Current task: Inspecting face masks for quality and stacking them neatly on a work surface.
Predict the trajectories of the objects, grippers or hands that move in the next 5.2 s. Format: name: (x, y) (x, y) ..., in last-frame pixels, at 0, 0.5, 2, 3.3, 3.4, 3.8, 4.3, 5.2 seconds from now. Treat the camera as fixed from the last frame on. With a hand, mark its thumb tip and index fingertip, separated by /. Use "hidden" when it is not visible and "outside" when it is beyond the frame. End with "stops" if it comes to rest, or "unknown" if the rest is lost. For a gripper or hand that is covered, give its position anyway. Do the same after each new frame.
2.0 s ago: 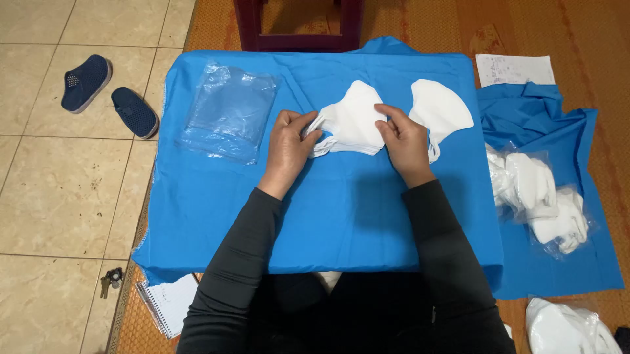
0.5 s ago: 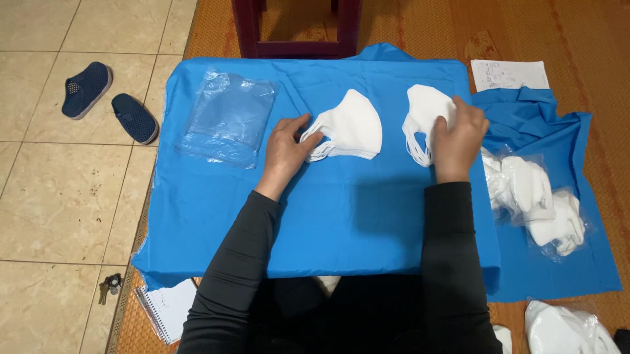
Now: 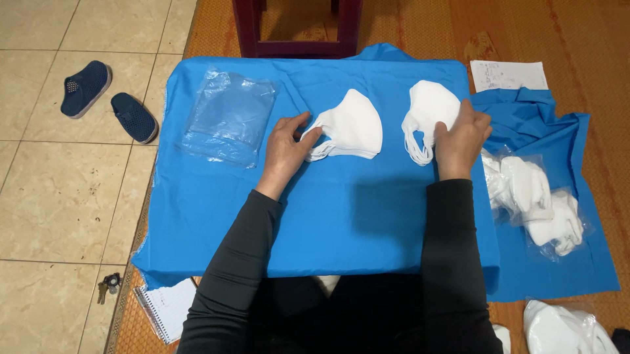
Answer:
white face mask: (433, 109) (433, 109) (360, 110) (350, 122) stops
right hand: (441, 126)/(466, 102) (444, 122)/(461, 108) (392, 117)/(397, 96) (411, 116)/(410, 103) (437, 116)/(440, 98) (442, 128)/(466, 104) (440, 128)/(466, 104) (457, 105)/(465, 105)

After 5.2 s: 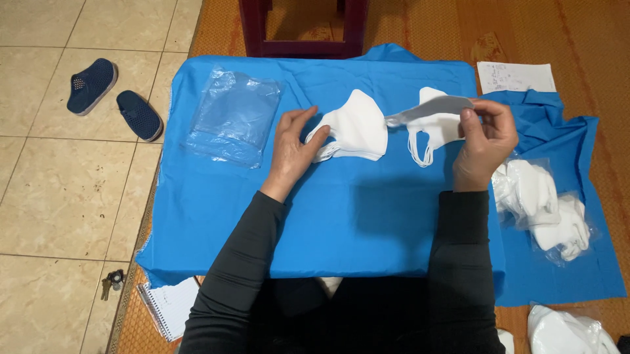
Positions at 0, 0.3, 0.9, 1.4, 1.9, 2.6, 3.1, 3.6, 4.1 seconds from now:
white face mask: (434, 108) (387, 115) (361, 119) (354, 126) stops
white face mask: (440, 127) (440, 127) (440, 127) (440, 127) (440, 127) (437, 114) (438, 112) (438, 112) (392, 106)
left hand: (329, 129)/(315, 107) (354, 166)/(336, 101) (318, 129)/(319, 113) (316, 139)/(316, 121) (315, 138)/(318, 124) (324, 127)/(310, 113) (323, 126)/(310, 113) (324, 127)/(311, 111) (341, 143)/(322, 91)
right hand: (465, 106)/(472, 106) (419, 117)/(425, 113) (393, 123)/(393, 106) (382, 128)/(373, 118) (382, 129)/(373, 122) (448, 129)/(474, 105) (446, 128)/(470, 103) (467, 108)/(468, 106) (431, 107)/(433, 102)

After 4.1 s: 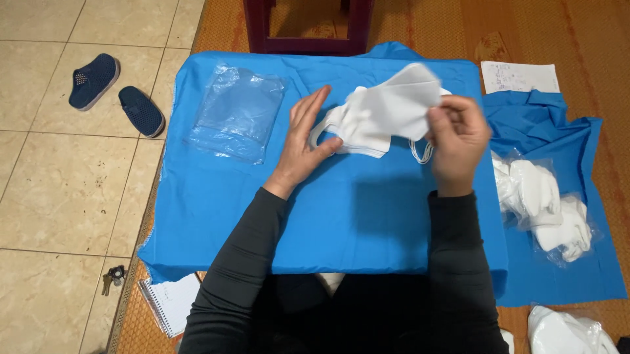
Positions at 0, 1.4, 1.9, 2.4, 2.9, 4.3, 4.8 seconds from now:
white face mask: (397, 104) (357, 123) (360, 121) (360, 121) (360, 121) hidden hidden
white face mask: hidden (448, 115) (448, 115) (439, 113) (439, 112) (373, 110) (357, 119)
left hand: (345, 141)/(325, 88) (317, 135)/(320, 120) (326, 131)/(317, 116) (329, 122)/(314, 114) (330, 123)/(314, 114) (323, 121)/(319, 94) (322, 135)/(319, 116)
right hand: (435, 106)/(438, 101) (384, 123)/(374, 116) (405, 117)/(404, 104) (451, 129)/(474, 104) (450, 129)/(466, 105) (406, 112)/(412, 89) (386, 119)/(376, 106)

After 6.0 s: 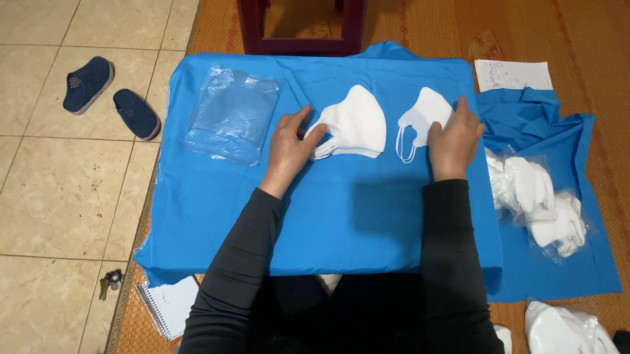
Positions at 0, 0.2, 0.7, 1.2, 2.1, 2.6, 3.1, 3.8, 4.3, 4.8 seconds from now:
white face mask: (428, 115) (428, 115) (425, 119) (415, 111) (356, 118) (354, 120) hidden hidden hidden hidden
left hand: (325, 127)/(309, 108) (324, 126)/(308, 108) (324, 128)/(309, 110) (338, 135)/(329, 99) (318, 126)/(317, 108) (329, 132)/(311, 109) (358, 114)/(334, 114) (362, 120)/(340, 106) (345, 148)/(340, 111) (351, 147)/(341, 112)
right hand: (440, 127)/(465, 101) (438, 128)/(462, 101) (450, 122)/(454, 118) (447, 102)/(452, 99) (387, 121)/(384, 104) (384, 118)/(393, 100) (369, 127)/(389, 101) (368, 131)/(390, 101) (353, 143)/(367, 98) (360, 149)/(380, 96)

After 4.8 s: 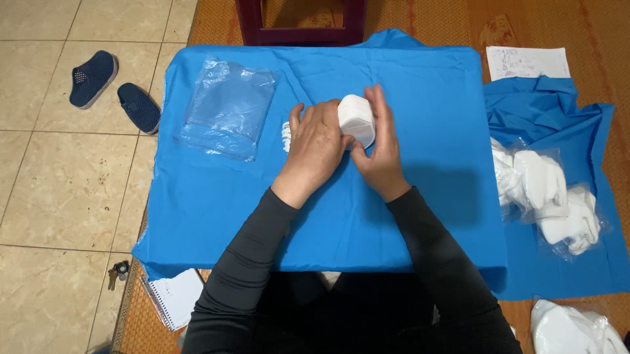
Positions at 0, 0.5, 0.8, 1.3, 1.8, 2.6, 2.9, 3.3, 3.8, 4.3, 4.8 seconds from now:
stack of white face masks: (352, 121) (349, 121) (352, 123) (342, 123) (344, 136) (342, 158) (341, 158) (340, 159) (336, 157) (335, 158) (332, 154)
clear plastic bag: (227, 109) (227, 109) (227, 109) (227, 109) (227, 109) (227, 109) (233, 106) (286, 93) (336, 98) stops
left hand: (349, 141)/(339, 105) (351, 141)/(341, 108) (351, 139)/(342, 109) (344, 138)/(332, 109) (341, 171)/(323, 108) (255, 152)/(254, 132) (202, 130)/(193, 90) (261, 118)/(260, 94) (303, 127)/(304, 101) (319, 112)/(311, 100) (318, 117)/(313, 99)
right hand: (358, 143)/(378, 88) (356, 148)/(367, 95) (356, 149)/(375, 94) (377, 146)/(391, 89) (361, 140)/(375, 88) (355, 150)/(356, 119) (357, 150)/(357, 122) (349, 154)/(347, 120) (346, 152)/(343, 116) (341, 148)/(332, 134) (342, 145)/(335, 132)

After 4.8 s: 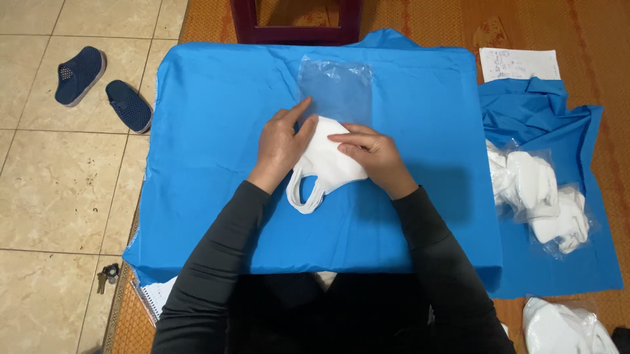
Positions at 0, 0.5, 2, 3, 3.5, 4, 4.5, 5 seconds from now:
stack of white face masks: (329, 156) (330, 156) (328, 116) (323, 88) (319, 89) stops
clear plastic bag: (336, 96) (328, 93) (327, 90) (318, 94) stops
left hand: (314, 119)/(310, 100) (320, 134)/(308, 135) (294, 129)/(290, 92) (297, 138)/(304, 97) (314, 132)/(306, 127) (311, 122)/(317, 88) (312, 130)/(290, 98) (319, 133)/(289, 85)
right hand: (339, 147)/(332, 134) (339, 145)/(337, 122) (349, 121)/(312, 101) (326, 115)/(308, 80) (328, 132)/(332, 97) (327, 127)/(330, 99) (322, 126)/(335, 100) (338, 125)/(337, 100)

